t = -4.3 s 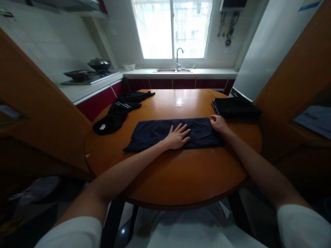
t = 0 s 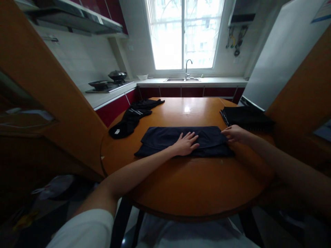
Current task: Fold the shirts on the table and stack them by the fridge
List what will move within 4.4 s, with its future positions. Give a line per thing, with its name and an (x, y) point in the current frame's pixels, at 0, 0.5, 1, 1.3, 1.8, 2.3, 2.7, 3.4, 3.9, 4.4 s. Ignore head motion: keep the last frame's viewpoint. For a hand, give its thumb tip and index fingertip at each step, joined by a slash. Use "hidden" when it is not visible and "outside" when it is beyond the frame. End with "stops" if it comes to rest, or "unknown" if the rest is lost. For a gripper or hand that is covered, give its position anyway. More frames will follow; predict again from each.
navy blue shirt: (184, 141) (189, 140) (201, 140) (181, 144) (181, 143) (180, 140) (178, 141) stops
left hand: (198, 144)/(198, 136) (200, 150)/(201, 142) (199, 139)/(197, 130) (176, 120)/(181, 124) (172, 132)/(174, 125) (170, 131)/(170, 124) (167, 138)/(167, 128) (168, 132)/(170, 124) (173, 134)/(168, 128) (187, 160)/(191, 145)

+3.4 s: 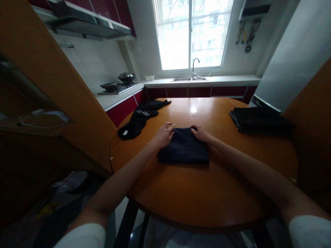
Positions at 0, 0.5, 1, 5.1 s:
navy blue shirt: (183, 145) (184, 147) (184, 145) (266, 105)
left hand: (175, 133)/(176, 126) (179, 136)/(175, 129) (194, 164)/(198, 148) unknown
right hand: (191, 129)/(189, 128) (192, 127)/(190, 128) (194, 126)/(194, 128) (258, 105)/(259, 104)

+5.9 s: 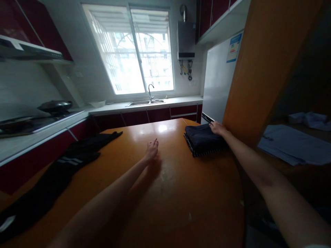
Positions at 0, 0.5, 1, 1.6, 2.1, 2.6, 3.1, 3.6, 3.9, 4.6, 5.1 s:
black polo shirt with striped sleeve: (67, 162) (67, 162) (67, 162) (75, 168) (100, 167) (147, 179) (151, 177) (150, 177) (150, 177) (149, 168) (145, 168)
left hand: (156, 141)/(157, 139) (136, 160)/(140, 157) (139, 177)/(143, 172) (67, 184)/(65, 179) (112, 174)/(106, 174) (139, 176)/(143, 176) (136, 175)/(135, 168) (132, 177)/(135, 173) (127, 184)/(139, 174) (91, 184)/(96, 181) (90, 210)/(108, 196)
right hand: (209, 124)/(210, 123) (190, 132)/(188, 128) (150, 172)/(150, 166) (153, 173)/(152, 168) (153, 173)/(153, 167) (157, 161)/(155, 161) (154, 165)/(152, 164) (154, 165)/(152, 162) (150, 168)/(150, 158) (174, 151)/(175, 150) (163, 160)/(163, 156)

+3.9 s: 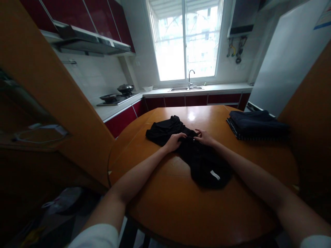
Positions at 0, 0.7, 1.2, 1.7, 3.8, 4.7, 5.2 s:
black polo shirt with striped sleeve: (189, 147) (190, 139) (187, 138) (189, 140) (189, 160) stops
left hand: (179, 142)/(187, 138) (160, 134)/(162, 134) (161, 148)/(169, 144) (148, 146)/(152, 145) unknown
right hand: (194, 138)/(193, 130) (215, 129)/(216, 130) (205, 134)/(205, 131) (238, 125)/(239, 121) (207, 114)/(209, 113) (199, 123)/(200, 120) (203, 118)/(206, 116)

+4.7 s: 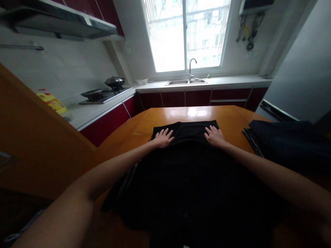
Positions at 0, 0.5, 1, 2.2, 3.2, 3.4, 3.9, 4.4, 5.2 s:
black polo shirt with striped sleeve: (189, 179) (189, 181) (190, 181) (190, 171) (189, 182) (190, 189) (192, 205) (194, 206) (198, 239)
left hand: (173, 137)/(172, 131) (163, 129)/(156, 129) unknown
right hand: (204, 133)/(206, 128) (210, 126)/(214, 123) (212, 123)/(211, 121) (194, 125)/(196, 121) outside outside (247, 237)/(242, 237) outside outside

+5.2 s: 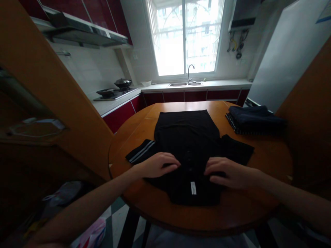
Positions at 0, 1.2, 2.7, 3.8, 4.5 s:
left hand: (177, 168)/(182, 166) (145, 142)/(142, 140) (180, 116)/(179, 113) (183, 138)/(184, 131) (183, 165)/(189, 152)
right hand: (210, 179)/(203, 176) (228, 140)/(229, 138) (188, 115)/(189, 113) (187, 136)/(185, 129) (194, 163)/(188, 151)

